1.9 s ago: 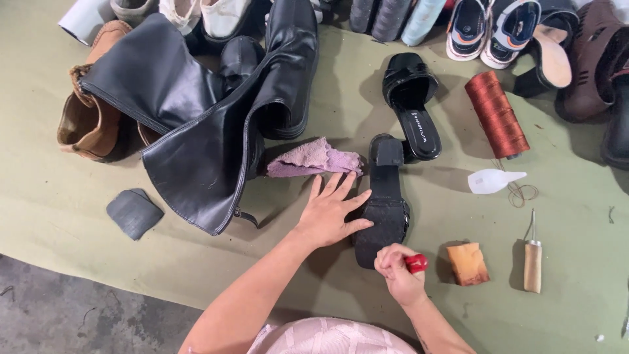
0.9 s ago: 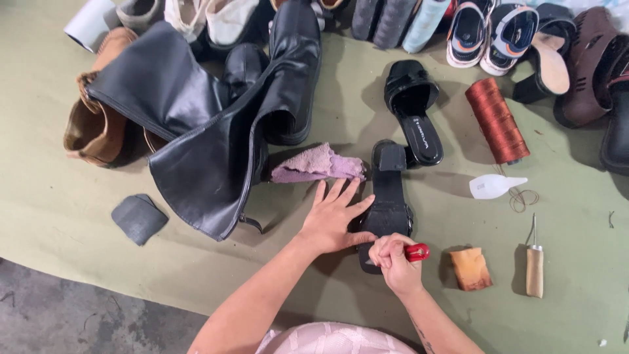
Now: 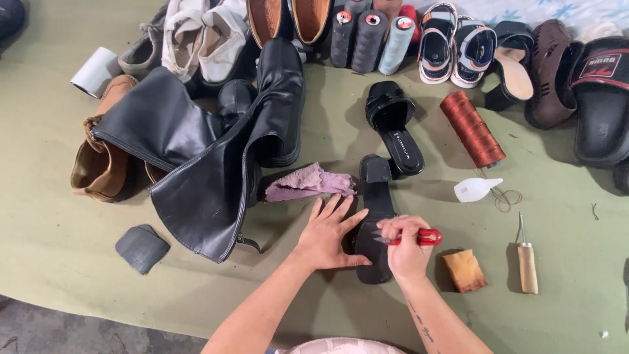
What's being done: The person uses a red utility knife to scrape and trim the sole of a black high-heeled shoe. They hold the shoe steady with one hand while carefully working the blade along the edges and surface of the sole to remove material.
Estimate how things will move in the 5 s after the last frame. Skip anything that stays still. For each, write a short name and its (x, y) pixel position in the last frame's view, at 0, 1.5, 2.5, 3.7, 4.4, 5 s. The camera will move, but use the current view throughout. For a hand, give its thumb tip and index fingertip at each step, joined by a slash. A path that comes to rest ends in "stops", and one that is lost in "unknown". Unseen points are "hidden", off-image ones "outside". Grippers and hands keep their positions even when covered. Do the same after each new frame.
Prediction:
black block-heeled sandal: (376, 220) (382, 226) (383, 225) (377, 241) (378, 281) (375, 275)
red-handled snips: (415, 237) (425, 265) (425, 266) (461, 274) (447, 248) (409, 210)
pink cloth rag: (309, 184) (309, 184) (309, 184) (309, 184) (291, 187) (292, 185)
left hand: (368, 265)/(366, 210) (352, 260)/(357, 237) (379, 254)/(380, 229) (370, 246)/(368, 236) (372, 257)/(345, 218) (357, 240)/(364, 205)
right hand: (408, 218)/(396, 231) (434, 242)/(416, 259) (431, 243)/(414, 259) (472, 252)/(448, 270) (455, 229)/(429, 235) (412, 194)/(385, 207)

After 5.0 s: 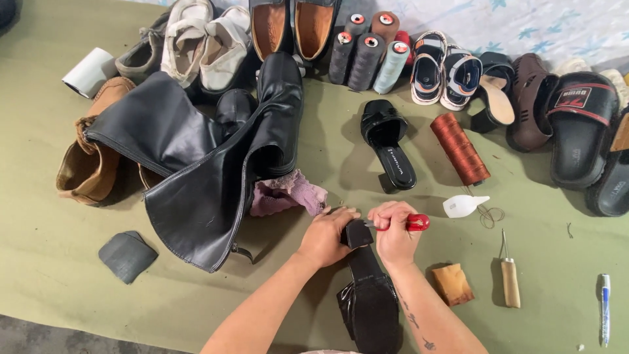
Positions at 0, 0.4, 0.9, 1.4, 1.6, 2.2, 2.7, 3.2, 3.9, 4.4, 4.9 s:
red-handled snips: (405, 223) (409, 226) (418, 246) (402, 219) (405, 231) (408, 253) (412, 258) (405, 234) (412, 247) (405, 252) (402, 231)
left hand: (351, 252)/(358, 217) (349, 249)/(357, 217) (352, 243)/(359, 219) (350, 250)/(357, 217) (349, 250)/(359, 217) (355, 246)/(360, 220) (369, 259)/(359, 224) (371, 256)/(360, 219) (355, 250)/(358, 217) (352, 250)/(357, 219) (347, 248)/(357, 217)
right hand: (408, 208)/(382, 220) (408, 209)/(383, 224) (415, 227)/(394, 247) (399, 204)/(377, 221) (397, 213)/(376, 230) (402, 239)/(384, 251) (411, 241)/(389, 257) (402, 215)/(381, 233) (412, 229)/(388, 249) (393, 228)/(384, 256) (396, 207)/(380, 233)

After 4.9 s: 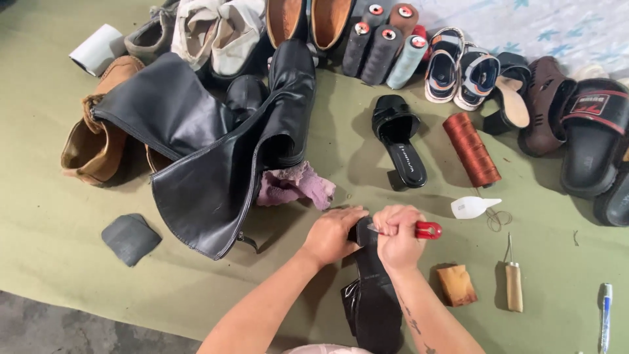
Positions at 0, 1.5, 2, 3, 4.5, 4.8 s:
black block-heeled sandal: (372, 286) (373, 286) (373, 284) (388, 309) (391, 316) outside
red-handled snips: (415, 230) (401, 238) (408, 229) (389, 267) (376, 265) (365, 302)
black heel cap: hidden (368, 230) (375, 228) (362, 253) (351, 271) (354, 294)
left hand: (354, 244)/(366, 213) (357, 248)/(365, 211) (360, 243)/(366, 210) (363, 269)/(358, 243) (348, 283)/(354, 257) (354, 311)/(355, 291)
right hand: (410, 205)/(393, 231) (383, 226)/(381, 233) (391, 219)/(393, 226) (361, 266)/(367, 249) (354, 270)/(360, 259) (349, 304)/(380, 301)

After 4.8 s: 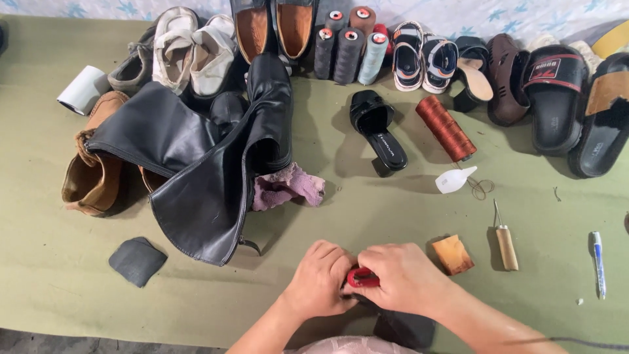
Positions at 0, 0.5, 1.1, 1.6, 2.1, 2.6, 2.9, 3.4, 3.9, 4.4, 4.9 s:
black block-heeled sandal: (395, 321) (401, 333) (406, 315) (358, 303) (351, 233) (354, 241) (353, 243) (352, 242) (353, 237) (353, 237) (369, 224)
red-handled snips: (363, 278) (385, 306) (414, 316) (513, 304) (423, 277) (416, 281) (421, 280) (430, 265) (393, 287) (386, 286) (421, 288)
black heel cap: (352, 274) (362, 314) (369, 331) (488, 292) (400, 262) (392, 268) (398, 264) (414, 243) (377, 260) (372, 265) (372, 265)
left hand: (353, 287)/(351, 268) (372, 324)/(362, 299) (377, 330)/(373, 305) (338, 342)/(315, 304) (352, 283)/(337, 265) (337, 265)/(339, 278) (311, 259)/(320, 253) (349, 311)/(338, 274) (345, 303)/(347, 301) (344, 308)/(348, 304) (365, 279)/(346, 240)
right hand: (348, 283)/(377, 275) (369, 318)/(404, 302) (379, 323)/(415, 327) (492, 285)/(481, 292) (403, 265)/(409, 276) (392, 272)/(393, 284) (397, 271)/(401, 283) (409, 246)/(408, 239) (377, 276)/(378, 263) (372, 282)/(376, 262) (405, 300)/(405, 274)

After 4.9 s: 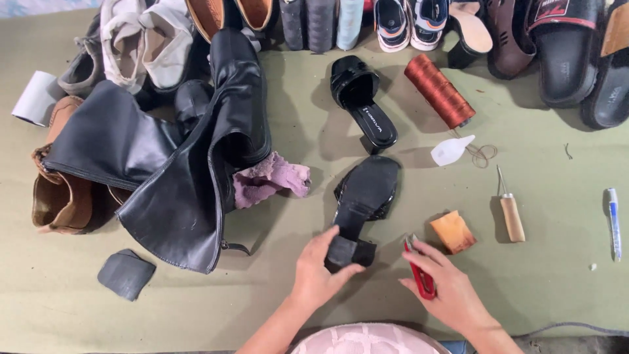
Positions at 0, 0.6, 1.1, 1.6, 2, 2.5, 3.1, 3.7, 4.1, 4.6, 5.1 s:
red-handled snips: (421, 270) (413, 260) (399, 244) (407, 244) (370, 262) (365, 254) (363, 248) (360, 255) (366, 250) (425, 264) (404, 249)
left hand: (360, 268)/(336, 229) (355, 268)/(345, 260) (352, 262)/(351, 260) (355, 264)/(334, 243) (358, 267)/(333, 240) (353, 270)/(332, 242) (352, 266)/(333, 238) (351, 266)/(333, 237) (356, 265)/(332, 238) (349, 266)/(351, 257) (351, 263)/(362, 259)
right hand: (404, 284)/(403, 257) (400, 259)/(409, 262) (388, 254)/(404, 220) (411, 228)/(403, 220) (364, 271)/(363, 266) (368, 261)/(373, 260) (362, 259)/(370, 258) (362, 262)/(370, 262) (365, 256)/(376, 259) (416, 246)/(410, 235) (402, 247)/(390, 237)

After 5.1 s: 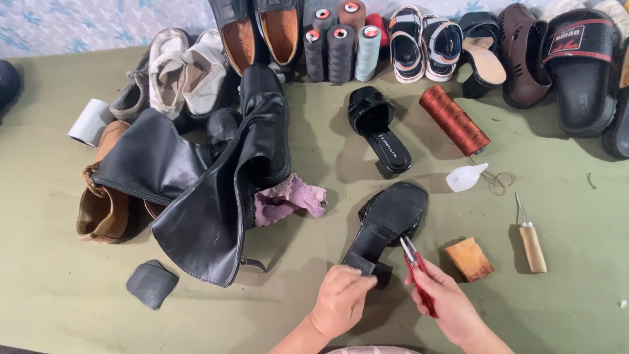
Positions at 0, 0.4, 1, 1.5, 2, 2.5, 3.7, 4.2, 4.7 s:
red-handled snips: (418, 273) (380, 283) (370, 274) (369, 276) (370, 277) (372, 277) (374, 268) (388, 250) (373, 270)
left hand: (363, 284)/(374, 281) (367, 284)/(344, 246) stops
right hand: (415, 272)/(403, 261) (387, 294)/(381, 268) (381, 288)/(372, 267) (380, 286)/(371, 268) (382, 287)/(373, 269) (383, 289)/(376, 269) (385, 277)/(377, 262) (397, 263)/(390, 244) (381, 285)/(375, 264)

